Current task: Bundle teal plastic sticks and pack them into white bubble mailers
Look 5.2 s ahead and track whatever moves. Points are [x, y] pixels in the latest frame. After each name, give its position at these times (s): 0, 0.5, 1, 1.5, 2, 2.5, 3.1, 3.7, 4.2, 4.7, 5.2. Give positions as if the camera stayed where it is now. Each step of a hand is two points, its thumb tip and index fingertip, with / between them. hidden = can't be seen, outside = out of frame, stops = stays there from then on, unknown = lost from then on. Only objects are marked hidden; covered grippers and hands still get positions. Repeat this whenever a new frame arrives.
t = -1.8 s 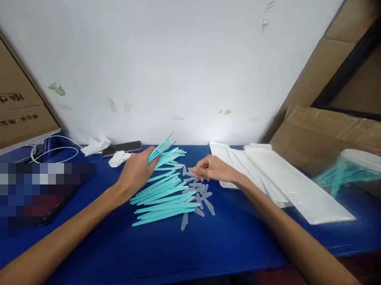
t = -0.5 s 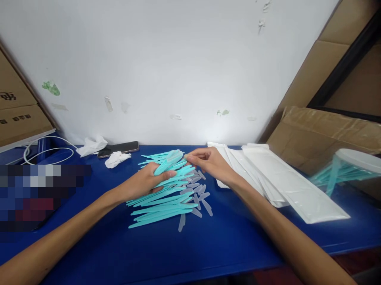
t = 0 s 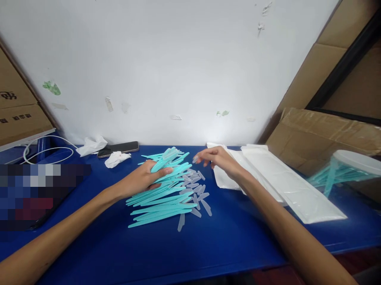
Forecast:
bunch of teal plastic sticks: [165, 161] [170, 167] [173, 170] [173, 169] [172, 166] [173, 169] [177, 173] [177, 174] [176, 176] [179, 177] [160, 158]
left hand: [172, 170]/[163, 174] [176, 178]/[164, 180] [180, 176]/[176, 184] [180, 177]/[164, 183] [173, 170]/[164, 180] [176, 176]/[156, 177] [178, 178]/[164, 190] [175, 180]/[156, 181] [177, 187]/[160, 187] [176, 187]/[162, 189] [161, 160]/[153, 170]
right hand: [200, 153]/[197, 160] [194, 151]/[187, 152] [185, 160]/[183, 162] [186, 160]/[183, 161] [197, 153]/[194, 154] [193, 160]/[187, 163] [189, 168]/[186, 166] [195, 174]/[190, 173] [192, 163]/[185, 161] [189, 162]/[186, 163] [197, 159]/[196, 160]

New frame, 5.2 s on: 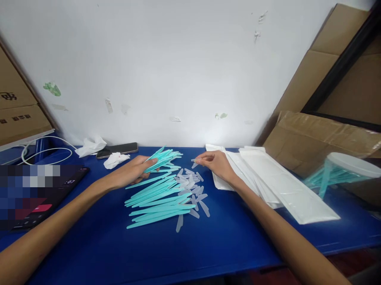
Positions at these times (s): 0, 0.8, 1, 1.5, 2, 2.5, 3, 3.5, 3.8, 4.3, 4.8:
bunch of teal plastic sticks: [160, 159] [156, 169] [156, 172] [158, 179] [158, 180] [156, 181] [154, 181] hidden hidden hidden hidden
bunch of teal plastic sticks: [170, 157] [170, 157] [170, 157] [170, 157] [170, 157] [170, 157] [170, 157] [170, 157] [172, 156] [183, 158] [178, 166]
left hand: [160, 161]/[152, 171] [159, 175]/[153, 174] [157, 179]/[155, 172] [159, 185]/[155, 175] [160, 182]/[158, 176] [156, 172]/[160, 173] [159, 168]/[160, 162] [163, 165]/[166, 154] [165, 164]/[165, 159] [167, 168]/[165, 164] [170, 176]/[165, 176]
right hand: [196, 160]/[195, 161] [197, 159]/[195, 162] [195, 160]/[193, 164] [194, 162]/[192, 166] [194, 162]/[193, 168] [194, 161]/[193, 168] [194, 161]/[193, 168] [196, 160]/[193, 165] [197, 159]/[194, 165] [186, 160]/[181, 150] [186, 163]/[183, 161]

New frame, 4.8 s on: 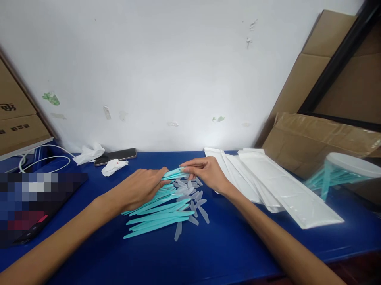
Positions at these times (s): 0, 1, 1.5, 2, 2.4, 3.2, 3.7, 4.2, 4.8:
bunch of teal plastic sticks: [170, 174] [166, 169] [165, 167] [166, 165] [166, 164] [169, 171] [165, 164] [170, 171] [168, 171]
left hand: [168, 182]/[162, 183] [166, 171]/[160, 181] [165, 170]/[161, 176] [167, 167]/[158, 175] [164, 168]/[156, 172] [172, 174]/[163, 183] [169, 169]/[156, 179] [175, 176]/[161, 188] [170, 177]/[153, 183]
right hand: [183, 168]/[181, 166] [190, 163]/[187, 167] [186, 167]/[186, 166] [188, 163]/[189, 166] [189, 161]/[190, 174] [181, 172]/[177, 177] [191, 170]/[189, 177] [186, 166]/[183, 166] [199, 152]/[196, 156]

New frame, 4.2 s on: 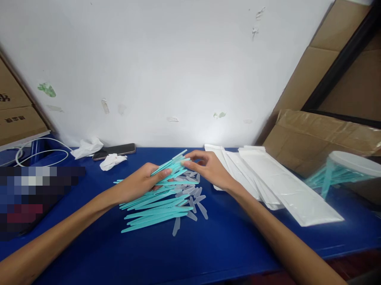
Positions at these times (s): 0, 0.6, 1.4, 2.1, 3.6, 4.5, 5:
bunch of teal plastic sticks: [169, 166] [167, 167] [170, 166] [171, 167] [169, 165] [168, 166] [171, 175]
left hand: [174, 172]/[160, 183] [169, 172]/[152, 179] [173, 173]/[157, 183] [174, 173]/[164, 182] [173, 170]/[162, 181] [170, 166]/[164, 176] [175, 178]/[158, 183]
right hand: [185, 162]/[182, 161] [200, 148]/[196, 152] [182, 169]/[180, 171] [186, 160]/[184, 170] [184, 162]/[183, 159] [198, 156]/[196, 157] [189, 162]/[183, 168]

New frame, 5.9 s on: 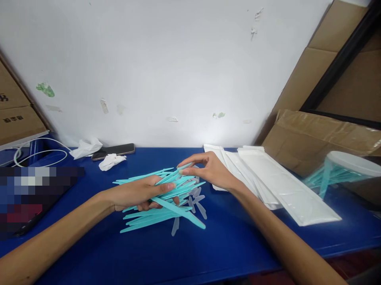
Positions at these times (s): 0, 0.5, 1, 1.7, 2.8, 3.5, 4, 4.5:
bunch of teal plastic sticks: [171, 187] [165, 179] [168, 184] [168, 180] [165, 174] [150, 156] [154, 164] [156, 168]
left hand: [178, 192]/[177, 198] [170, 182]/[169, 189] [174, 180]/[176, 201] [171, 184]/[169, 193] [167, 175]/[167, 185] [150, 161]/[146, 164] [155, 169]/[149, 167] [155, 168]/[149, 166]
right hand: [182, 172]/[177, 169] [196, 156]/[194, 156] [187, 164]/[177, 171] [190, 159]/[186, 165] [196, 155]/[193, 155] [195, 159]/[191, 165] stops

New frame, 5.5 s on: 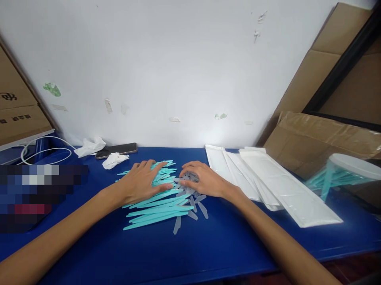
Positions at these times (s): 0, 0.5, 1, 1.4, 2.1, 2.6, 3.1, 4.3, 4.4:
left hand: [169, 185]/[167, 162] [169, 195]/[169, 164] [171, 191]/[170, 166] [173, 191]/[172, 166] [175, 201]/[177, 166] unknown
right hand: [180, 184]/[179, 179] [182, 182]/[181, 178] [183, 181]/[182, 179] [183, 183]/[183, 179] [185, 191]/[183, 174] [182, 187]/[181, 173] [184, 192]/[181, 171] [191, 184]/[184, 171] [191, 184]/[184, 170]

